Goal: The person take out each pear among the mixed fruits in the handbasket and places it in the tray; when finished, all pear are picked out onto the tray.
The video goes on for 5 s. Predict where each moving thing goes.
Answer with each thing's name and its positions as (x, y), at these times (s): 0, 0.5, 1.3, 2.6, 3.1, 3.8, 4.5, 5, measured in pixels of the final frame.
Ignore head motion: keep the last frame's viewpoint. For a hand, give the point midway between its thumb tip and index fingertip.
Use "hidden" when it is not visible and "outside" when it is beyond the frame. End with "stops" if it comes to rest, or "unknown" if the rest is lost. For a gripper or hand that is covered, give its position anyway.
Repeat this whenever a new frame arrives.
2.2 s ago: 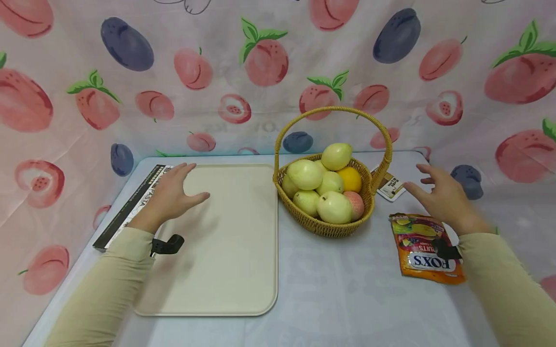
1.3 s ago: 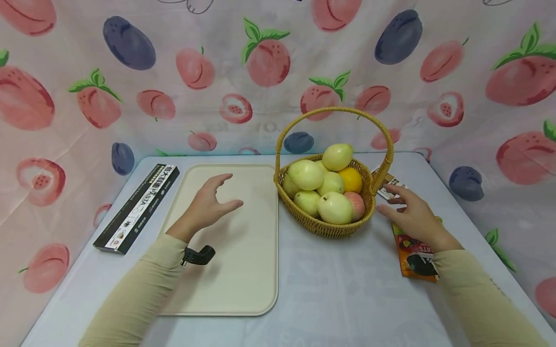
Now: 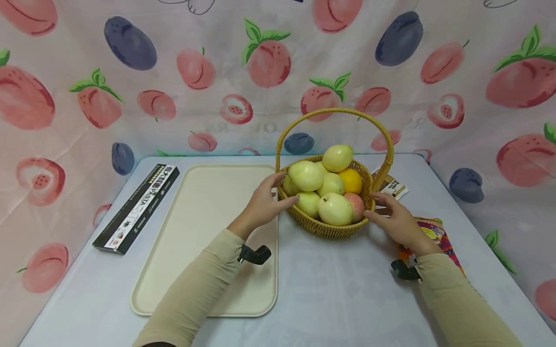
pale yellow pear: (305, 175) (305, 175) (306, 174) (290, 183) (254, 188) (214, 182) (190, 173) (185, 172)
left hand: (293, 184) (303, 177) (307, 164) (292, 178) (257, 186) (217, 178) (192, 166) (187, 166)

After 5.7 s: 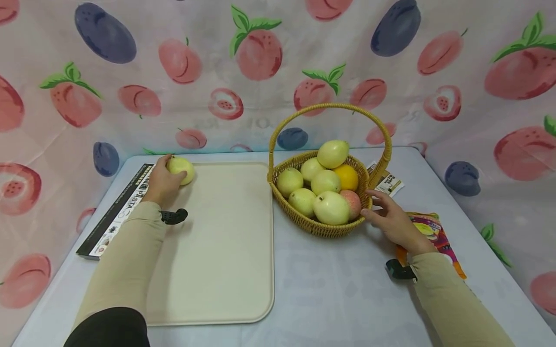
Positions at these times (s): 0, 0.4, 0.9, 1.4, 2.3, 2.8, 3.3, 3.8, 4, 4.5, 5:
left hand: (179, 162) (180, 162) (180, 160) (181, 159) (215, 165) (256, 181) (294, 196) (325, 200) (332, 199) (341, 205) (341, 208)

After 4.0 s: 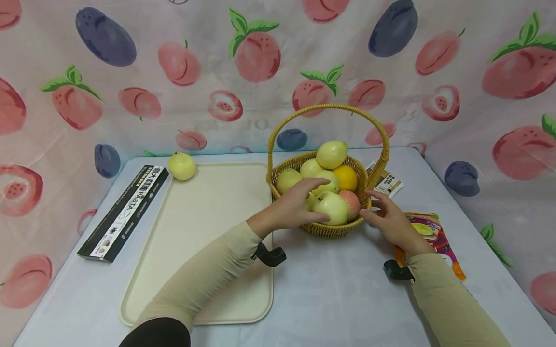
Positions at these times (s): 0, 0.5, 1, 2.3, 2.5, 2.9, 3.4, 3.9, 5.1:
pale yellow-green pear: (330, 208) (331, 209) (332, 210) (306, 200) (301, 200) (290, 199) (273, 200) (251, 196) (230, 178)
left hand: (330, 199) (339, 205) (339, 208) (305, 197) (303, 196) (291, 195) (272, 197) (252, 195) (230, 178)

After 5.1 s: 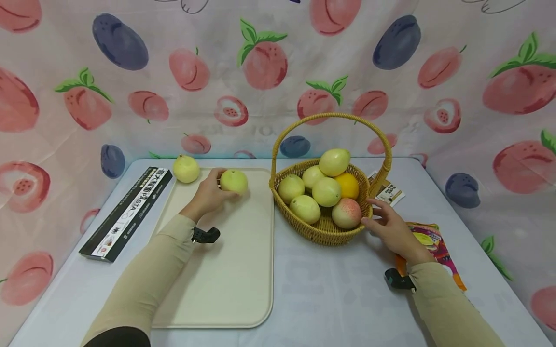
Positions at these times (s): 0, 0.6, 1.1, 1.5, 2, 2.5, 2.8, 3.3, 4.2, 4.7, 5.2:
pale yellow-green pear: (233, 182) (232, 178) (231, 175) (230, 174) (231, 172) (233, 170) stops
left hand: (234, 181) (234, 175) (233, 171) (231, 168) (232, 166) (233, 164) (234, 163) (233, 160) (256, 180) (282, 196) (303, 200)

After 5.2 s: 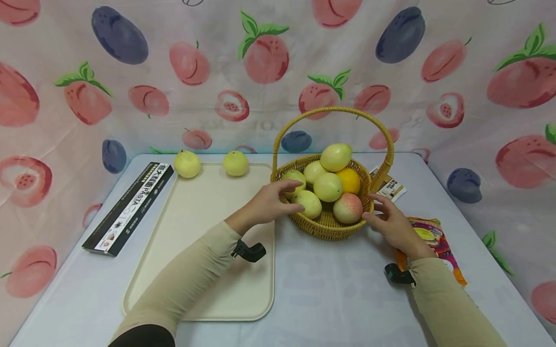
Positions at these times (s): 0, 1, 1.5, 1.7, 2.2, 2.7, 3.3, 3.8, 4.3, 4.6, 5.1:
pale yellow-green pear: (307, 204) (308, 204) (311, 206) (313, 208) (318, 211) (320, 212) (324, 210) (329, 210) (334, 210) (336, 211) (331, 204)
left hand: (305, 196) (323, 199) (322, 204) (322, 205) (324, 207) (327, 208) (328, 200) (331, 197) (339, 206) (341, 208) (335, 199)

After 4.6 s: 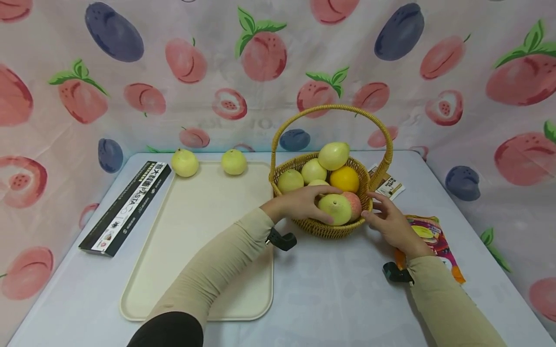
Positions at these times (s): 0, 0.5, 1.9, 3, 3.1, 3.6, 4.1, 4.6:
pale yellow-green pear: (334, 209) (330, 203) (226, 193) (182, 188) (182, 188) (180, 185) stops
left hand: (340, 206) (333, 198) (229, 185) (183, 178) (182, 177) (180, 175) (178, 171) (177, 170)

